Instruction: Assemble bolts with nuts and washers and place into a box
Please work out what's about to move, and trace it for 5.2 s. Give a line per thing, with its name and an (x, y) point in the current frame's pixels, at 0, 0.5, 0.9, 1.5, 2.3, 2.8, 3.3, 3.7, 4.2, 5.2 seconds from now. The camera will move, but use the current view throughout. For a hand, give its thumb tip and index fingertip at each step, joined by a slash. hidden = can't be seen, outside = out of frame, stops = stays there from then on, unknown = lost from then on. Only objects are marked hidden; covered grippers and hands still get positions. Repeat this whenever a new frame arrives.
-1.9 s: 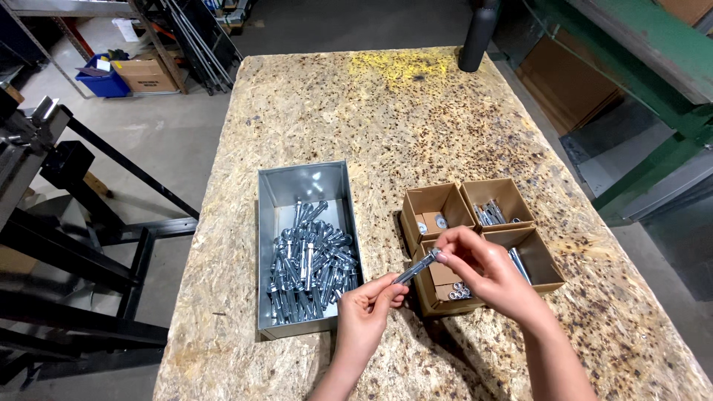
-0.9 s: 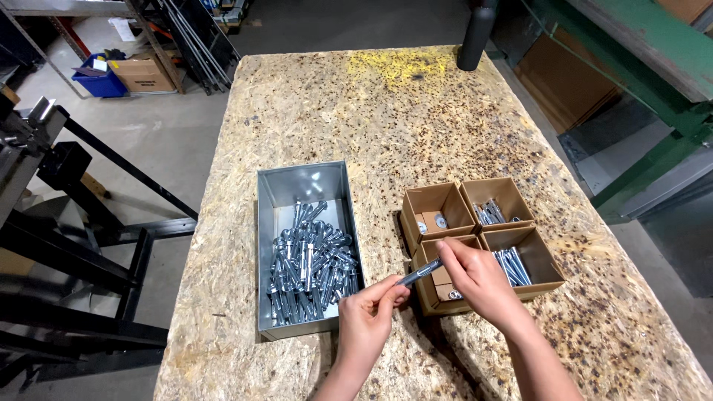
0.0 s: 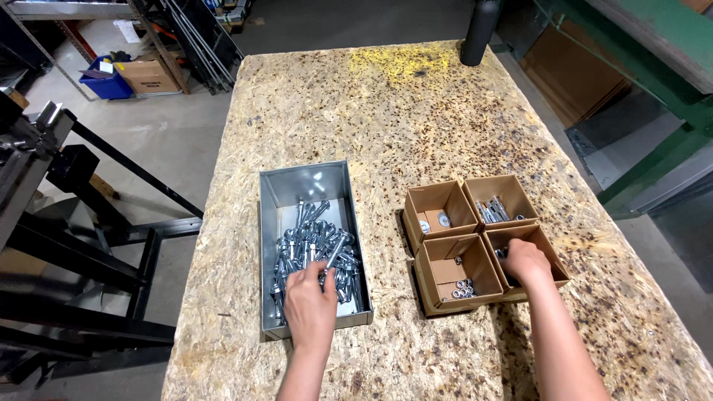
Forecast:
threaded steel bolt: hidden (520, 236) (418, 283) (424, 264) (424, 265) (417, 257) (422, 257) (426, 265) (407, 277) (407, 263)
steel anchor sleeve: hidden hidden hidden hidden hidden (489, 188) (459, 227) (459, 229) (400, 249) (413, 252)
left hand: (333, 273)/(326, 267) (360, 270)/(345, 256) (434, 289)/(429, 260) (408, 278)/(410, 270) (408, 279)/(409, 270) (404, 276)/(404, 268) (405, 279)/(404, 268) (407, 281)/(414, 272) (412, 283)/(421, 267) (407, 282)/(408, 266)
right hand: (507, 261)/(513, 260) (517, 241)/(517, 235) (431, 278)/(425, 276) (486, 196)/(485, 198) (477, 210)/(476, 211) (474, 200)/(484, 202) (456, 235)/(452, 235) (457, 236)/(450, 229) (404, 275)/(399, 267) (427, 229)/(427, 226)

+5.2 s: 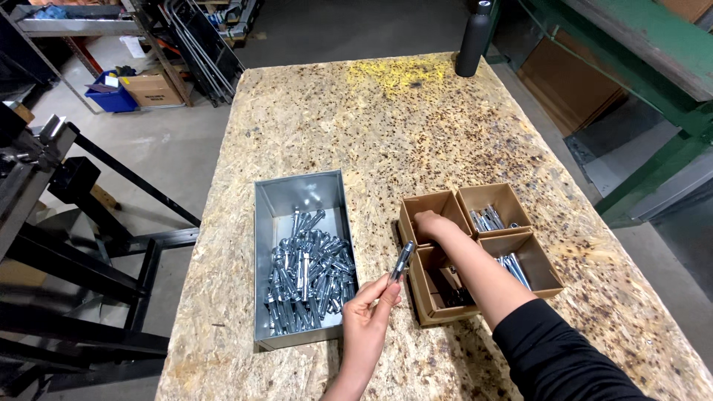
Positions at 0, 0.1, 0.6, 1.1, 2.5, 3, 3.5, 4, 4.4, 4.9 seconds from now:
flat steel washer: hidden hidden hidden (416, 243) (413, 243) (419, 247) (426, 252) (429, 256) (427, 257) (421, 255)
right hand: (422, 237)/(422, 234) (424, 238)/(421, 234) (423, 237)/(421, 230) (414, 254)/(403, 243) (450, 284)/(443, 286) (437, 282)/(434, 282) (437, 253)/(429, 237) (436, 261)/(421, 243) (432, 259)/(417, 247) (429, 257)/(425, 257)

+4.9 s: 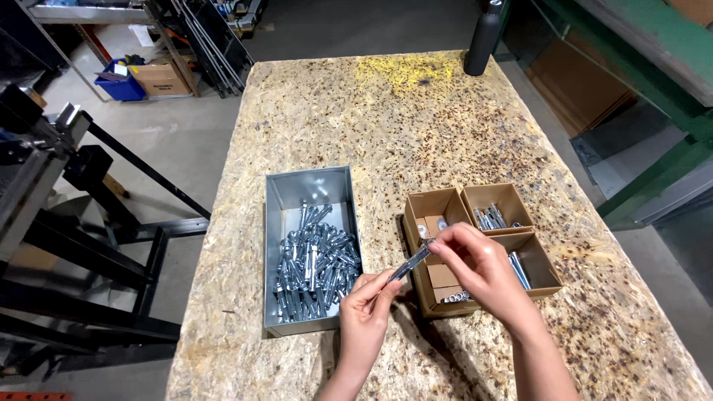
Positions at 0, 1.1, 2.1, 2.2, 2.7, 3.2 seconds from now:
threaded steel bolt: (408, 265) (395, 252) (396, 262) (395, 263) (304, 255) hidden
steel anchor sleeve: (411, 262) (398, 250) (399, 261) (398, 261) (305, 252) hidden
flat steel washer: (426, 248) (413, 237) hidden hidden hidden hidden
steel hex nut: (430, 244) (418, 230) hidden hidden hidden hidden
left hand: (398, 286)/(397, 266) (382, 279)/(380, 258) (376, 279)/(378, 265) (371, 276)/(377, 264) (310, 268)/(300, 260) (330, 274)/(298, 262)
right hand: (433, 250)/(429, 250) (418, 237)/(407, 230) (411, 235)/(445, 264) (409, 239)/(441, 268) (488, 251)/(497, 253) (504, 268)/(524, 254)

